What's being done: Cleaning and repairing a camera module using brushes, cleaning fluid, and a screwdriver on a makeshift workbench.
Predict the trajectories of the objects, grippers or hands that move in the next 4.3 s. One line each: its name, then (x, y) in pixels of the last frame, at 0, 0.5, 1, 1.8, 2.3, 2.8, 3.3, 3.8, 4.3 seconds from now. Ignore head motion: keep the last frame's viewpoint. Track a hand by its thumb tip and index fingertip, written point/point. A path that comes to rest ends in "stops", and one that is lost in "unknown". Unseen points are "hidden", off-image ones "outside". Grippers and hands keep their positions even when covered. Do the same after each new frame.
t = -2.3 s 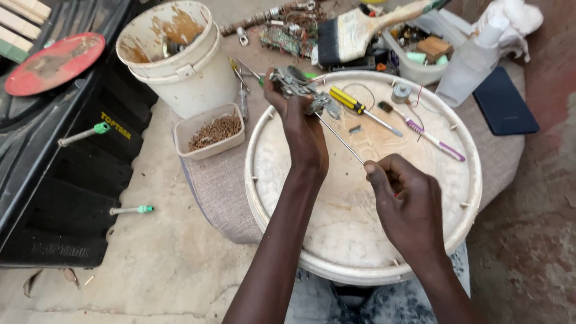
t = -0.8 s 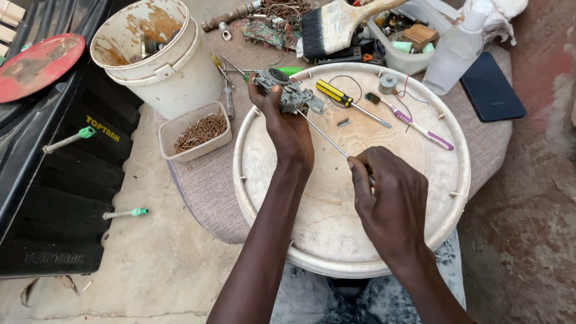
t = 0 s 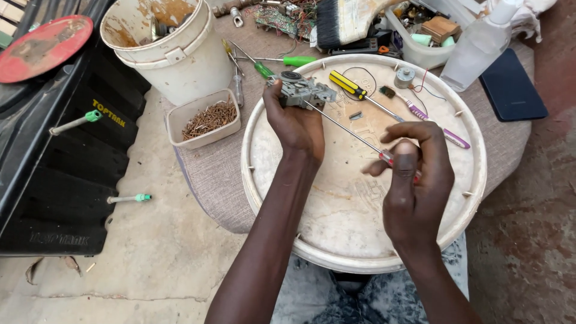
grey metal mechanism with black wheel: (301, 90) (303, 94) (302, 93) (299, 91) (298, 90) (299, 91) (291, 93) (294, 94) (323, 123)
red-handled screwdriver: (366, 143) (364, 141) (365, 145) (360, 142) (358, 142) (362, 135) (391, 166) (408, 176) (410, 172)
left hand: (277, 82)/(286, 80) (277, 83)/(284, 86) (277, 84)/(286, 83) (264, 82)/(281, 78) (266, 83)/(278, 72) (268, 81)/(279, 81) (257, 87)/(269, 71) (261, 85)/(274, 75) (288, 113)/(306, 113)
right hand: (407, 140)/(387, 138) (373, 153)/(372, 133) (349, 167)/(377, 128) (373, 161)/(373, 157) (354, 160)/(370, 124) (384, 156)/(372, 139) (410, 176)/(398, 165) (433, 193)/(424, 184) (433, 187)/(423, 178)

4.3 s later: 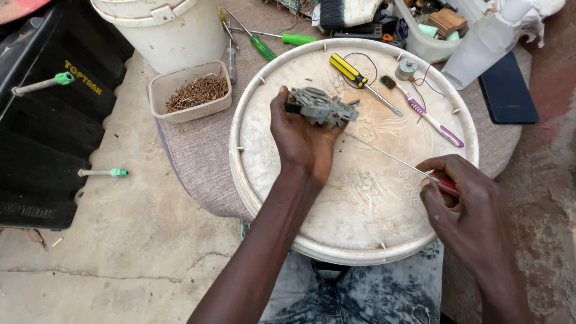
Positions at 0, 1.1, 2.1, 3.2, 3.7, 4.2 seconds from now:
grey metal mechanism with black wheel: (322, 106) (344, 76) (321, 73) (295, 74) (302, 78) (327, 80)
red-handled screwdriver: (407, 165) (373, 124) stops
flat metal lever with black tip: hidden (324, 109) (340, 110) (367, 130) (364, 142) hidden
left hand: (285, 92)/(305, 94) (321, 94)/(319, 77) (317, 96)/(287, 68) (294, 98)/(276, 80) (300, 96)/(282, 80) (322, 102)/(299, 73)
right hand: (429, 181)/(418, 172) (375, 71)/(376, 77) (334, 134)/(340, 153) (372, 151)/(385, 165) (371, 156)/(381, 154) (345, 97)/(346, 97)

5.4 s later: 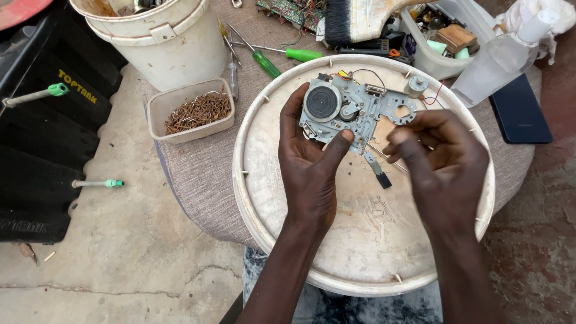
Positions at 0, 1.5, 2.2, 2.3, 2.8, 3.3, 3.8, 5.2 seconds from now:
grey metal mechanism with black wheel: (349, 110) (363, 111) (363, 115) (363, 117) (373, 122) (351, 122) (343, 117) (382, 135)
red-handled screwdriver: (400, 168) (400, 168) (400, 168) (400, 168) (400, 168) (428, 192) hidden (458, 121)
left hand: (352, 131)/(307, 88) (364, 135)/(321, 82) (365, 133)/(320, 79) (364, 135)/(320, 81) (354, 129)/(344, 101) (317, 118)/(329, 98) (334, 128)/(315, 97) (365, 169)/(385, 130)
right hand: (394, 132)/(403, 125) (395, 133)/(417, 100) (400, 134)/(412, 111) (405, 132)/(414, 109) (412, 117)/(418, 95) (437, 196)/(446, 171) (467, 186)/(471, 178) (407, 153)/(408, 134)

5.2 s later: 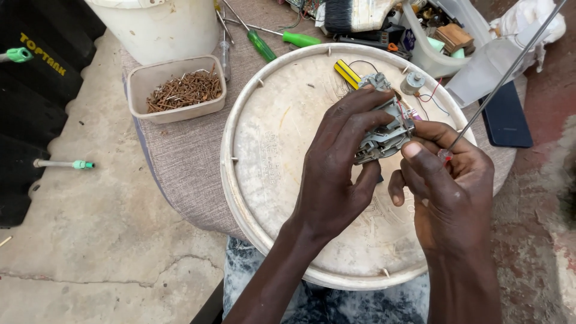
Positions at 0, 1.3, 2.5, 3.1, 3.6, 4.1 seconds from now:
grey metal mechanism with black wheel: (385, 126) (391, 112) (311, 125) (307, 125) (310, 126) (313, 131)
red-handled screwdriver: (477, 112) (455, 158) (450, 142) (432, 132) (435, 128) (445, 127)
left hand: (365, 160)/(393, 120) (382, 149)/(378, 124) (310, 139)/(306, 108) (303, 132)/(306, 109) (302, 133)/(309, 111) (310, 137)/(316, 116)
right hand: (410, 146)/(410, 127) (371, 167)/(397, 143) (501, 154)/(492, 136) (508, 138)/(484, 122) (510, 126)/(478, 114) (495, 132)/(479, 127)

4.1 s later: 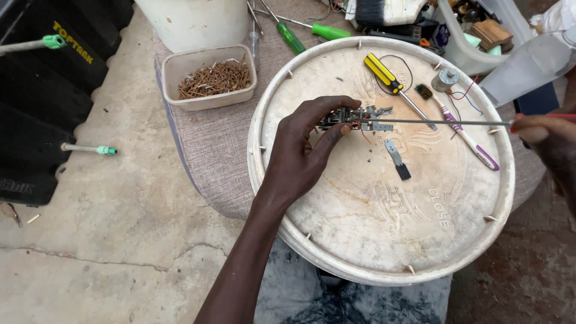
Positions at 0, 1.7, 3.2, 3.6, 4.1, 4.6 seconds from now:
red-handled screwdriver: (481, 123) hidden (494, 95) (491, 95) (494, 69) (490, 71)

